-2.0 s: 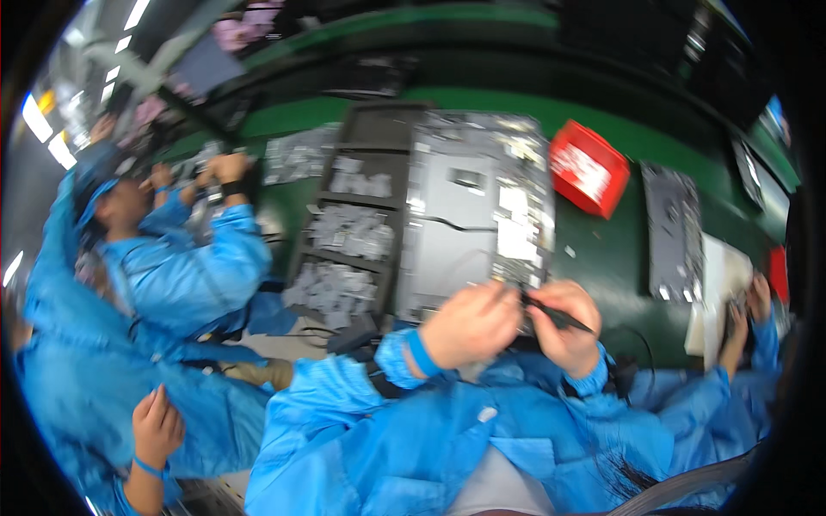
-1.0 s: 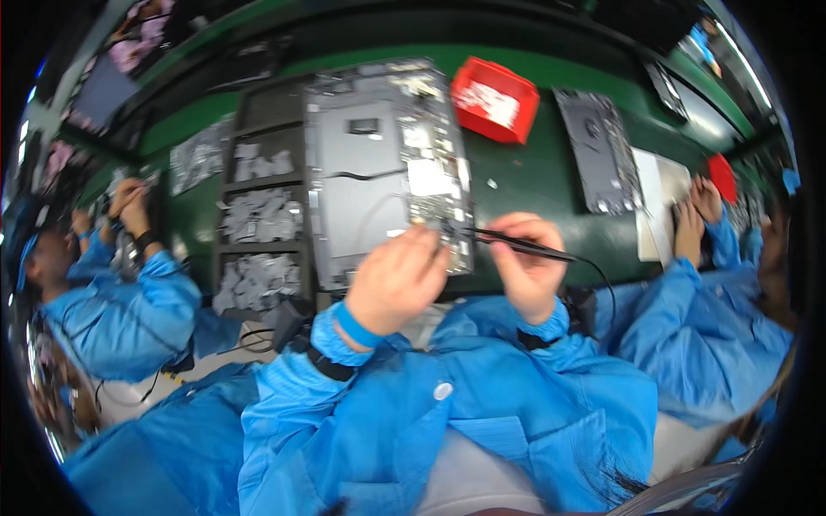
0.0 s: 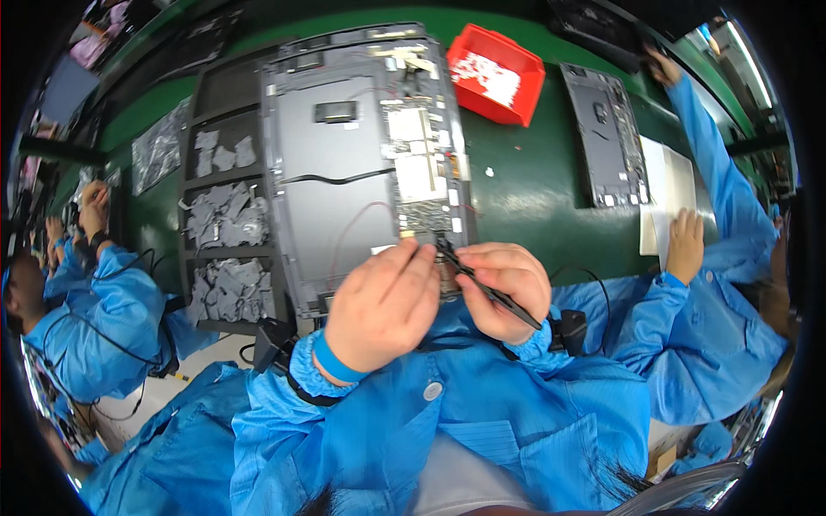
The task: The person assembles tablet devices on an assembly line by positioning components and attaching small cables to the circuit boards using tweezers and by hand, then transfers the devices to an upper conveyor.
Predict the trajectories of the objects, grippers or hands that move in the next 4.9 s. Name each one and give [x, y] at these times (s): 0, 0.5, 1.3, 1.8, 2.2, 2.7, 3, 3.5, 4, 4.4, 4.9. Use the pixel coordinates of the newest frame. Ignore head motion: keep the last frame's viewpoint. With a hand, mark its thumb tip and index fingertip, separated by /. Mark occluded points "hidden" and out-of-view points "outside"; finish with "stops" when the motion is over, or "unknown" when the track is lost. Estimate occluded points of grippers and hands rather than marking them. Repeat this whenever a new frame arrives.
black tweezers: [493, 292] [515, 255] [557, 160] [485, 147] [477, 170] [507, 135] [509, 135] [510, 143] [503, 153] [498, 161] [479, 166]
small gray plate with ribbon cable: hidden hidden [220, 105] [383, 54] [390, 59] [394, 61] [392, 60] [399, 65] [402, 63] [401, 62] [399, 71]
left hand: [420, 296]/[432, 267] [256, 156]/[250, 135] [219, 105]/[198, 95] [391, 66]/[404, 30] [397, 69]/[411, 45] [401, 71]/[417, 51] [399, 70]/[415, 50] [405, 78]/[418, 52] [406, 76]/[423, 50] [402, 75]/[418, 48] [404, 109]/[411, 43]
right hand: [457, 281]/[482, 277] [484, 253]/[512, 242] [519, 154]/[545, 132] [448, 134]/[471, 120] [441, 154]/[460, 137] [475, 135]/[494, 117] [474, 136]/[496, 118] [470, 140]/[505, 127] [466, 139]/[499, 139] [458, 140]/[491, 140] [441, 145]/[475, 149]

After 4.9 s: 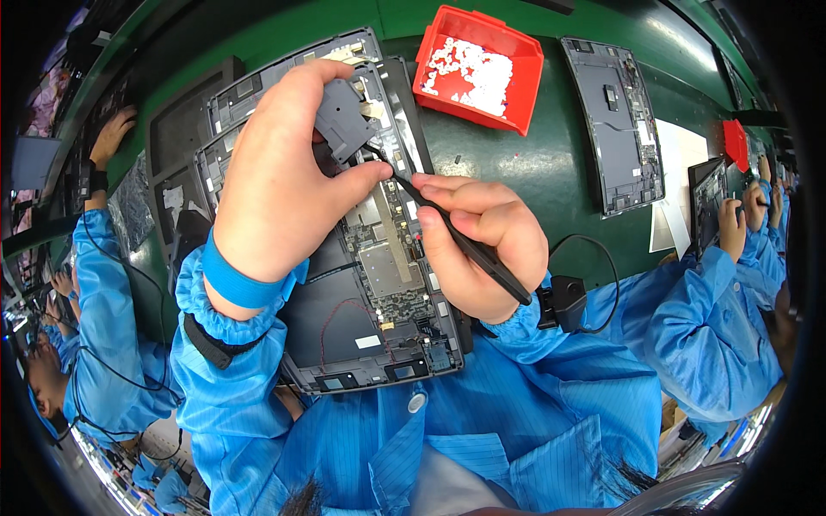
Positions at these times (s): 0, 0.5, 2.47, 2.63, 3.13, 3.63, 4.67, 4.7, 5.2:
black tweezers: [465, 240] [508, 233] [452, 226] [456, 234] [451, 288] [490, 109] [498, 269] [497, 271] [490, 293]
left hand: [362, 163]/[352, 73] [296, 166]/[274, 55] [339, 219]/[347, 183] [400, 262]/[415, 247] [398, 266]/[396, 262] [405, 262]/[403, 255] [394, 291]/[403, 286] [393, 291]/[403, 287] [410, 314]/[413, 287]
right hand: [416, 212]/[458, 221] [452, 208]/[493, 203] [429, 211]/[424, 193] [430, 215]/[424, 198] [426, 267]/[431, 261] [472, 121]/[481, 111] [450, 282]/[465, 267] [449, 281]/[465, 267] [446, 287]/[468, 281]

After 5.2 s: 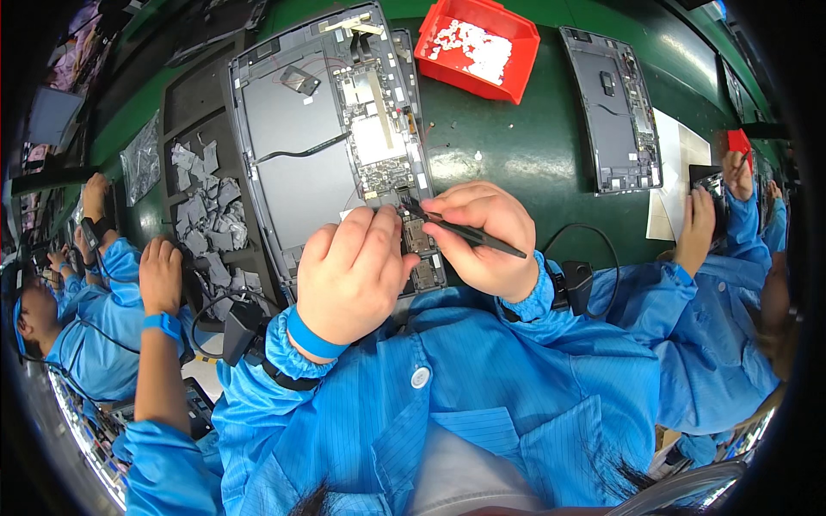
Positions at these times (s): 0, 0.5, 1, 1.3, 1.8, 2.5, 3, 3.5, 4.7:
black tweezers: [470, 233] [491, 224] [503, 243] [475, 253] [476, 250] [470, 166] [432, 116] [463, 91] [463, 103]
small gray plate with ribbon cable: hidden hidden hidden hidden hidden [184, 119] [309, 34] [341, 33] [345, 25]
left hand: [392, 260]/[395, 226] [382, 245]/[402, 205] [374, 250]/[401, 209] [355, 245]/[386, 212] [201, 159]/[206, 140] [174, 129]/[159, 108] [316, 27]/[330, 32] [348, 49]/[331, 18] [356, 43]/outside
right hand: [427, 226]/[447, 216] [446, 225]/[471, 210] [455, 241]/[489, 226] [427, 243]/[458, 231] [432, 239]/[460, 227] [428, 161]/[452, 143] [398, 105]/[418, 94] [438, 91]/[464, 85] [419, 93]/[444, 88]

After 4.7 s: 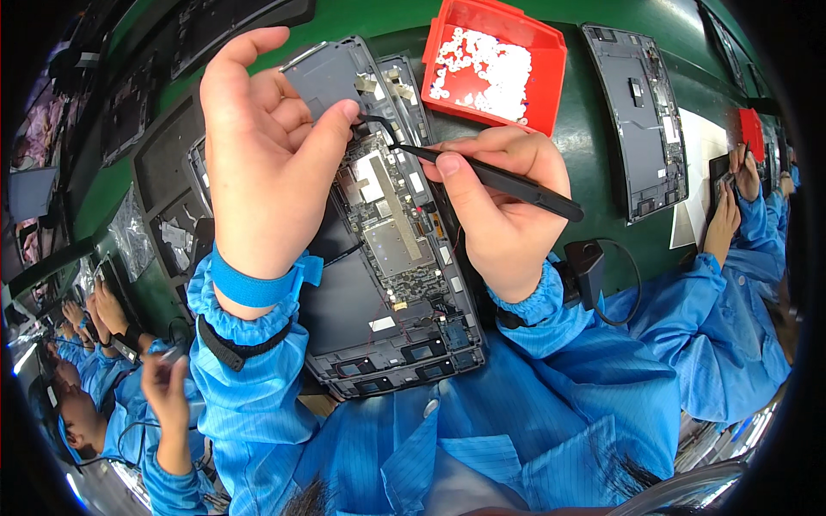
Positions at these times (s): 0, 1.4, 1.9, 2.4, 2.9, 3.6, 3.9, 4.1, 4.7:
black tweezers: [497, 179] [467, 220] [497, 197] [498, 253] [538, 241] hidden hidden hidden outside
open gray tablet chassis: [348, 232] [348, 232] [348, 232] [333, 240] [319, 259] outside outside outside outside
open gray tablet chassis: [232, 22] [232, 22] [232, 22] [232, 22] [232, 22] [232, 22] [149, 62] [150, 57] [162, 52]
small gray plate with ribbon cable: [323, 84] [327, 96] [322, 95] [333, 81] [331, 68] hidden hidden hidden hidden
left hand: [344, 106]/[290, 33] [371, 139]/[304, 45] [297, 158]/[230, 80] [268, 277]/[225, 245] [255, 252]/[229, 207] [169, 63]/[157, 61] [157, 89]/[148, 104] [167, 86]/[148, 106] [164, 82]/[160, 97]
right hand: [439, 166]/[471, 158] [423, 186]/[462, 198] [447, 185]/[478, 167] [462, 261]/[469, 230] [493, 246]/[509, 201] outside outside outside outside

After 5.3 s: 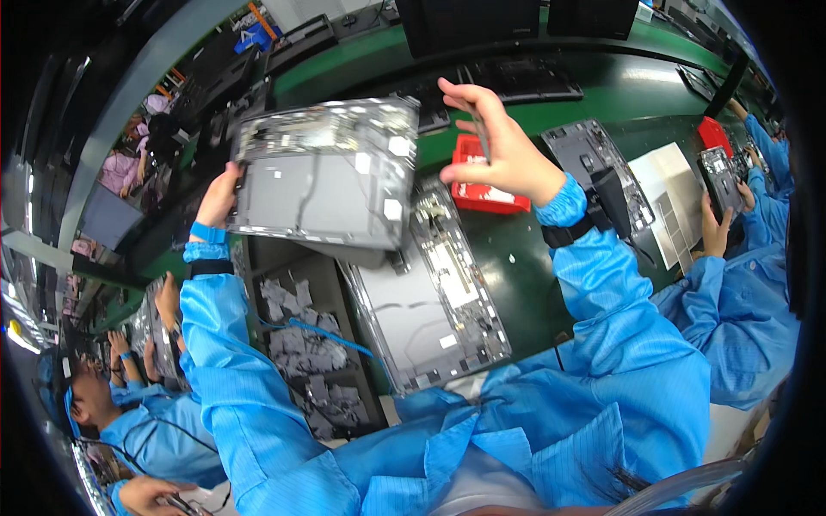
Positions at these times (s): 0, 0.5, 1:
black tweezers: [479, 123] [527, 320] [546, 307]
open gray tablet chassis: [325, 174] [407, 273] [398, 279]
left hand: [231, 162]/[248, 174] [355, 192]/[352, 201] [458, 312]/[468, 298]
right hand: [448, 177]/[448, 92] [496, 335]/[510, 301] [514, 306]/[522, 284]

